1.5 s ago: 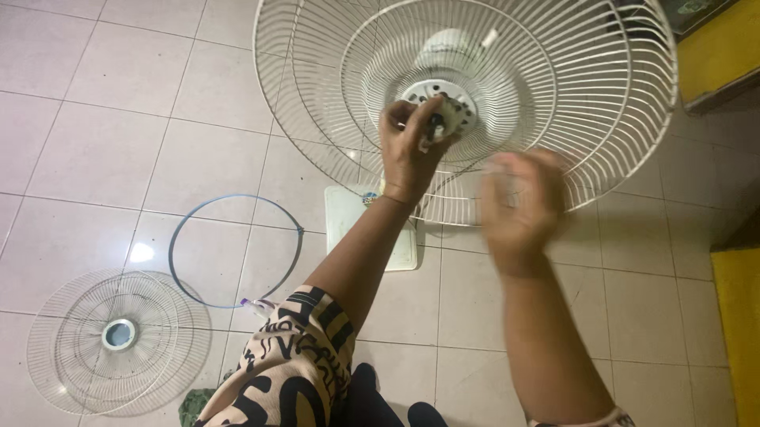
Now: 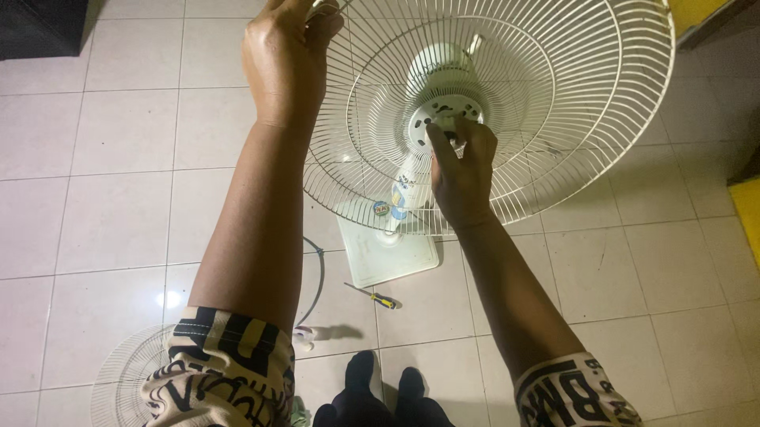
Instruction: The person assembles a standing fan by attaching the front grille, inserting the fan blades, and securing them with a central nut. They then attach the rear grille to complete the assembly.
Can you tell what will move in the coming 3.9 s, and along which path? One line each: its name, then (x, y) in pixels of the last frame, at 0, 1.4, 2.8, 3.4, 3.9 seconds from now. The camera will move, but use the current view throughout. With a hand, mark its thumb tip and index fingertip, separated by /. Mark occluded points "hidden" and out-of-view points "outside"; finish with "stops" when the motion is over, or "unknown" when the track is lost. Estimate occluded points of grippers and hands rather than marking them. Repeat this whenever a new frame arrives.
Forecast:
white ribbed plastic lock nut: (451, 126) (463, 124) (463, 124) (463, 128) (467, 123)
left hand: (338, 13)/outside (312, 129)/(315, 121) stops
right hand: (432, 145)/(429, 126) (434, 129)/(475, 111) (434, 134)/(471, 113) (436, 133)/(475, 113) (442, 123)/(482, 117)

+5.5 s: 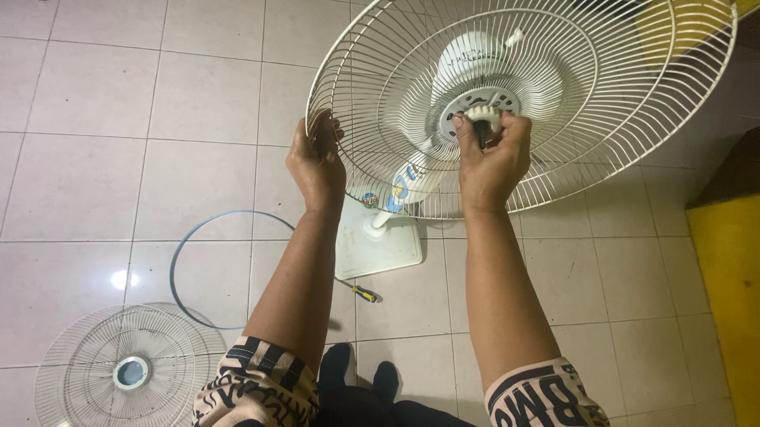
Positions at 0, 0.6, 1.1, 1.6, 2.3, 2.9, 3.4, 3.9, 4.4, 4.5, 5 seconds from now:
white ribbed plastic lock nut: (482, 121) (480, 125) (482, 122) (472, 126) (468, 127) stops
left hand: (324, 119)/(329, 115) (327, 122)/(321, 114) (341, 150)/(296, 137) (453, 139)/(449, 129) (453, 141)/(452, 116) (444, 135)/(442, 120) (445, 138)/(448, 121) stops
right hand: (458, 117)/(493, 120) (454, 134)/(493, 112) (455, 117)/(493, 118) (485, 147)/(492, 123) (480, 138)/(487, 128) (471, 139)/(478, 137) (455, 144)/(480, 109) (481, 128)/(498, 104) (463, 137)/(472, 114) (458, 128)/(487, 109) (471, 141)/(469, 120)

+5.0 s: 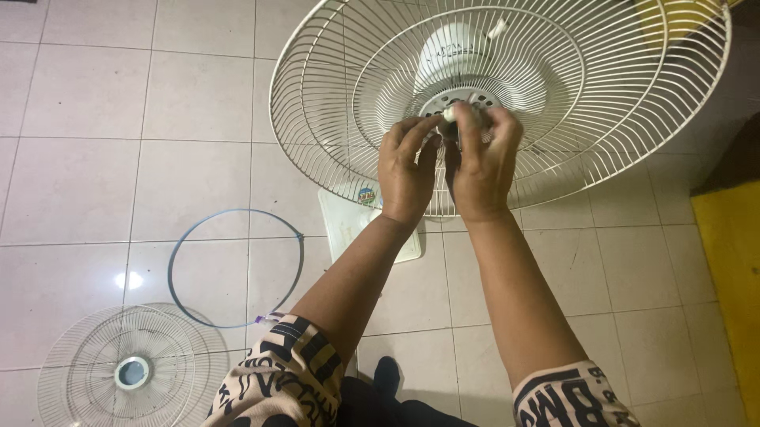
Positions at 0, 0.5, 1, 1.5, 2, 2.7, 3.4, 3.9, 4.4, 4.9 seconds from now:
white wire rear fan grille: (489, 85) (489, 85) (489, 85) (489, 85) (489, 85) (489, 85) (462, 94) (455, 109) (452, 111) (447, 106)
white ribbed plastic lock nut: (456, 117) (460, 116) (459, 111) (455, 110) (456, 120) (462, 115) (466, 93) (467, 93) (472, 89) (465, 90)
left hand: (437, 136)/(437, 116) (431, 138)/(430, 116) (422, 139)/(425, 115) (423, 145)/(427, 114) (426, 146)/(445, 109) (404, 199)/(394, 204) (375, 174)/(372, 164) (347, 156)/(345, 148) (344, 148)/(338, 135) (376, 172)/(352, 151)
right hand: (464, 133)/(461, 111) (432, 121)/(483, 109) (432, 122)/(479, 112) (442, 126)/(475, 103) (471, 119)/(482, 102) (457, 125)/(483, 107) (469, 115)/(469, 76) (466, 115)/(472, 75) (465, 115)/(476, 76) (460, 114)/(470, 80)

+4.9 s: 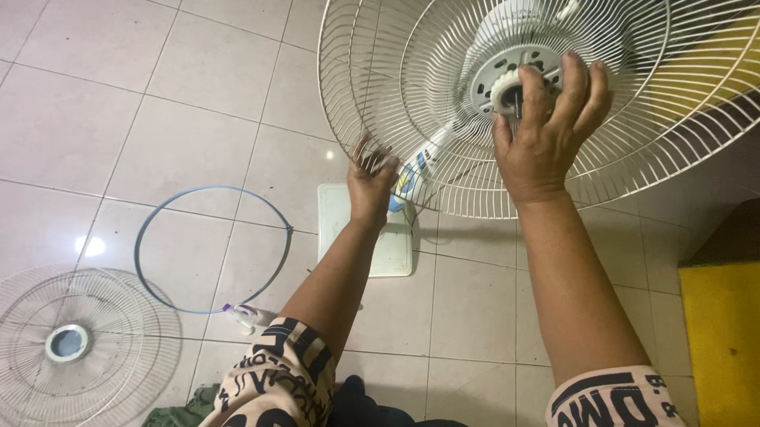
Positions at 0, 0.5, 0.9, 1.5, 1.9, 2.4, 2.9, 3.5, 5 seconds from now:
white ribbed plastic lock nut: (512, 93) (515, 95) (513, 93) (518, 102) (514, 102) (515, 101) (514, 97) (507, 99) (502, 106)
left hand: (394, 160)/(373, 134) (392, 153)/(387, 141) (385, 143)/(383, 131) (401, 157)/(396, 147) (392, 154)/(382, 139) (397, 158)/(392, 148) (399, 157)/(395, 150) (400, 165)/(397, 158) (394, 159)/(389, 153)
right hand: (496, 118)/(523, 80) (500, 123)/(524, 85) (500, 123)/(526, 81) (506, 124)/(526, 88) (504, 130)/(528, 96) (506, 132)/(530, 95) (493, 123)/(537, 87) (493, 123)/(499, 95) (486, 125)/(499, 95)

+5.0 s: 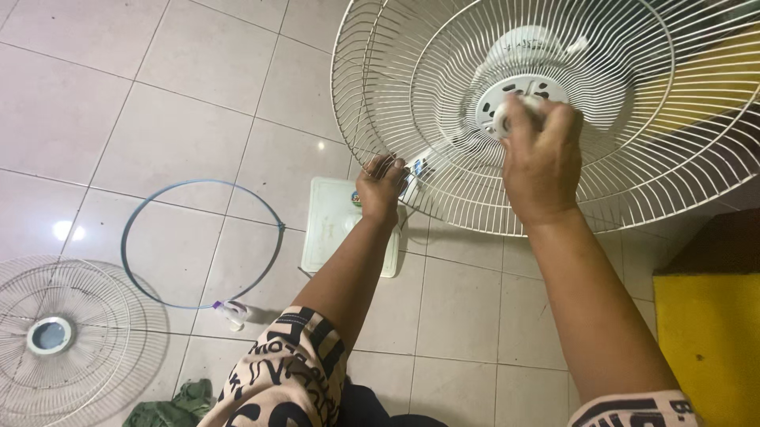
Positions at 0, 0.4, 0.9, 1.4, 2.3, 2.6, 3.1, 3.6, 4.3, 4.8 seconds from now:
white wire rear fan grille: (544, 87) (542, 84) (541, 88) (529, 89) (521, 84) (517, 83) (519, 81) (516, 85) (519, 88) (518, 94)
white ribbed plastic lock nut: (515, 114) (515, 115) (514, 118) (504, 114) (497, 108) (493, 108) (496, 106) (493, 108) (500, 111) (502, 115)
left hand: (400, 162)/(394, 155) (399, 161)/(394, 155) (402, 163)/(396, 158) (400, 173)/(390, 166) (394, 176)/(386, 166) (393, 176)/(385, 167) (393, 175)/(386, 166) (390, 175)/(383, 164) (396, 179)/(389, 168) (394, 183)/(387, 173)
right hand: (497, 132)/(513, 103) (487, 136)/(536, 100) (486, 135)/(530, 91) (499, 129)/(506, 105) (463, 130)/(514, 89) (466, 127)/(507, 84) (468, 127)/(516, 89) (493, 110)/(490, 88) (485, 116)/(492, 90) (489, 127)/(481, 109)

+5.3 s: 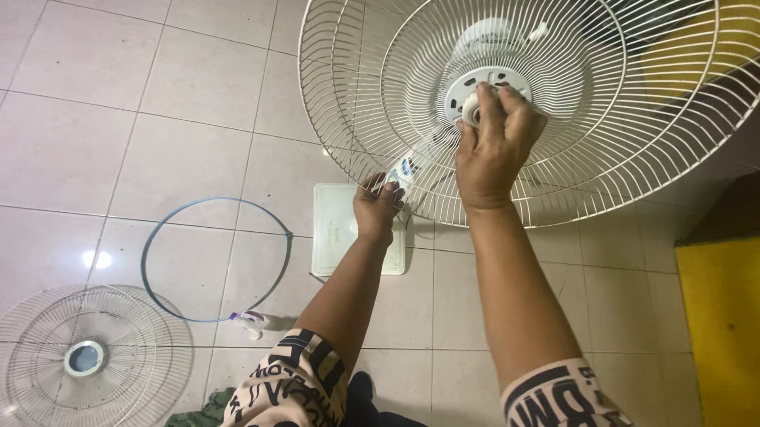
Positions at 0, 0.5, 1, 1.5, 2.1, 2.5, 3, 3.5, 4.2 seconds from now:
white wire rear fan grille: (513, 81) (511, 85) (503, 82) (494, 78) (473, 98) stops
white ribbed plastic lock nut: (481, 109) (478, 108) (478, 104) (462, 107) (485, 86) stops
left hand: (390, 185)/(383, 175) (388, 187)/(382, 179) (389, 188)/(381, 178) (383, 183)/(365, 175) (330, 221)/(315, 210) (230, 308)/(220, 303) (230, 314)/(229, 316) (237, 304)/(235, 309) (222, 289)/(221, 293)
right hand: (457, 119)/(480, 89) (463, 122)/(455, 107) (464, 115)/(458, 98) (449, 128)/(446, 109) (382, 201)/(382, 177) (309, 262)/(307, 256) (300, 263)/(304, 267) (293, 264)/(294, 269) (263, 265)/(260, 263)

